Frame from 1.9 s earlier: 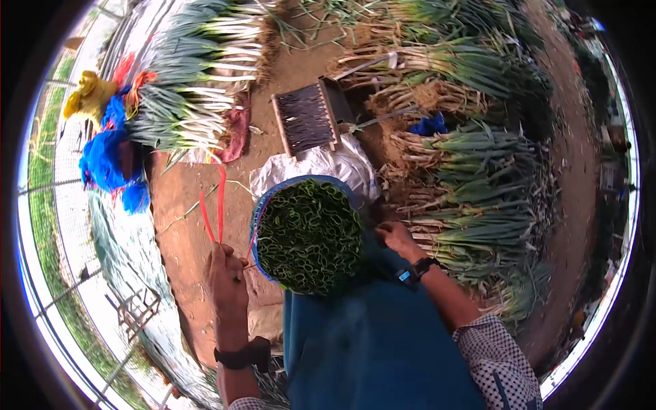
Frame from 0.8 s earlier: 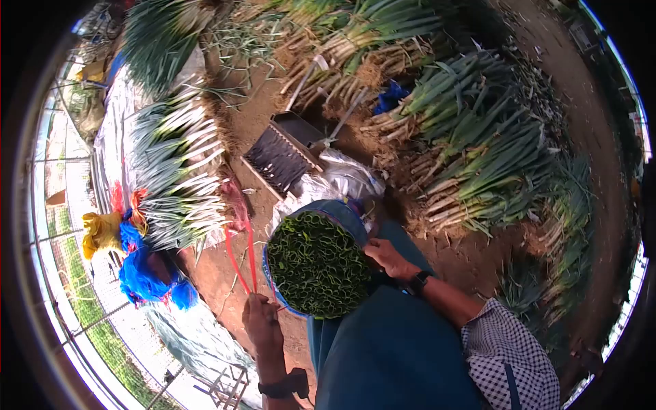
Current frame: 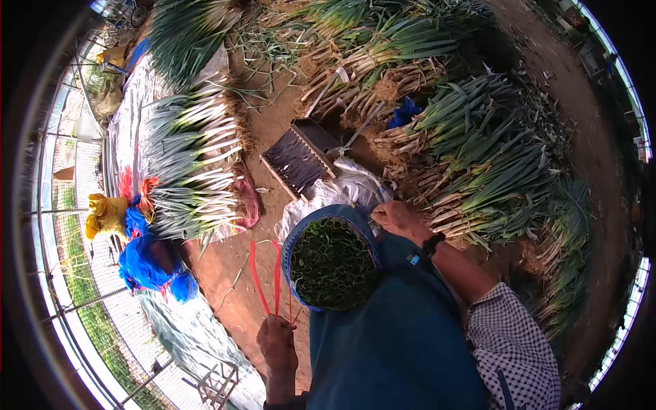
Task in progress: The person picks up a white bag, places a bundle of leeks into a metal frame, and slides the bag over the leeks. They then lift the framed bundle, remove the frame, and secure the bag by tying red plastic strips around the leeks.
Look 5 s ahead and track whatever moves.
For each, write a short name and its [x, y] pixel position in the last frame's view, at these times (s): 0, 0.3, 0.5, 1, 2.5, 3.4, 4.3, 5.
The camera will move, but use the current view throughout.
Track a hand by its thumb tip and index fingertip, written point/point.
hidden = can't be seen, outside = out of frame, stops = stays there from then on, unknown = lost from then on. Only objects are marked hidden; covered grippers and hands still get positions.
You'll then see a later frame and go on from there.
leek bundle in blue mesh bag: [330, 258] [327, 257] [323, 257] [319, 260] [265, 257] [329, 261] [353, 267] [355, 268]
red plastic strip: [268, 285] [280, 286] [280, 285] [261, 301] [267, 217] [290, 239] [307, 247] [306, 246]
left hand: [270, 316]/[285, 326] [282, 320]/[296, 329] [286, 321]/[301, 331] [261, 337]/[278, 345] [287, 281]/[288, 270] [290, 271]/[293, 266] [285, 273]/[297, 272] [284, 277]/[299, 271]
right hand: [376, 218]/[382, 220] [355, 225]/[357, 222] [355, 228]/[356, 227] [340, 222]/[342, 225] [278, 250]/[273, 257] [357, 280]/[357, 277] [343, 284]/[350, 281] [354, 294]/[359, 290]

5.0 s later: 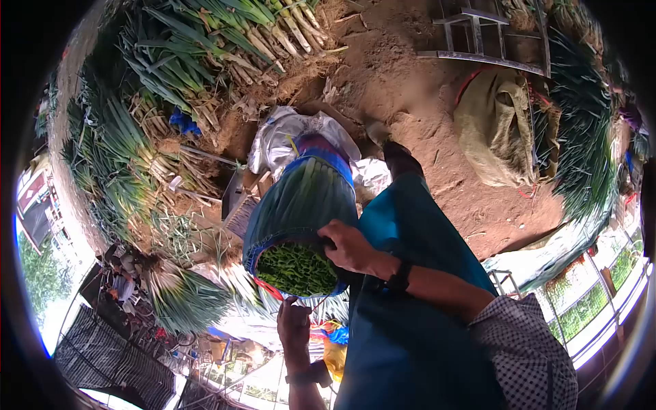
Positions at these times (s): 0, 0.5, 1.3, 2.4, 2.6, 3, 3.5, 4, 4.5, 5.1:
leek bundle in blue mesh bag: [302, 228] [292, 242] [276, 295] [288, 321] [282, 309] [291, 291] [304, 271] [287, 288] [271, 284] [284, 314]
red plastic strip: [271, 291] [270, 295] [259, 324] [275, 333] [279, 321] [355, 300] [349, 302] [343, 304] [301, 319] [319, 335]
left hand: [303, 313]/[298, 299] [299, 309]/[300, 306] [276, 342]/[289, 349] [307, 312]/[310, 305] [302, 326]/[311, 322] [313, 307]/[319, 305] [315, 295]/[321, 288] [311, 306]/[321, 302] [243, 301]/[247, 296] [263, 304]/[261, 298]
right hand: [327, 247]/[324, 235] [324, 256]/[325, 248] [331, 259]/[324, 254] [263, 354]/[259, 353] [277, 329]/[269, 326] [395, 302]/[399, 298] [321, 338]/[325, 323] [308, 310]/[303, 304] [310, 336]/[304, 333] [311, 354]/[309, 348]

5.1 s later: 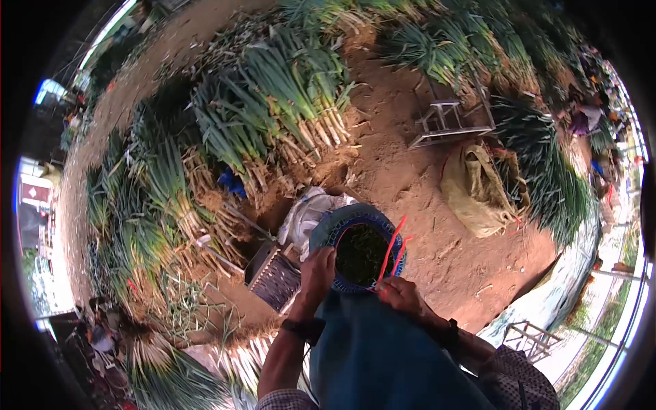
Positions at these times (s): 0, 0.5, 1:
leek bundle in blue mesh bag: [357, 248] [359, 240] [333, 246]
red plastic strip: [393, 252] [392, 247] [367, 274]
left hand: [332, 255]/[330, 251] [346, 232]/[348, 223] [341, 239]/[339, 234]
right hand: [385, 287]/[379, 290] [384, 280]/[380, 287] [375, 300]/[372, 301]

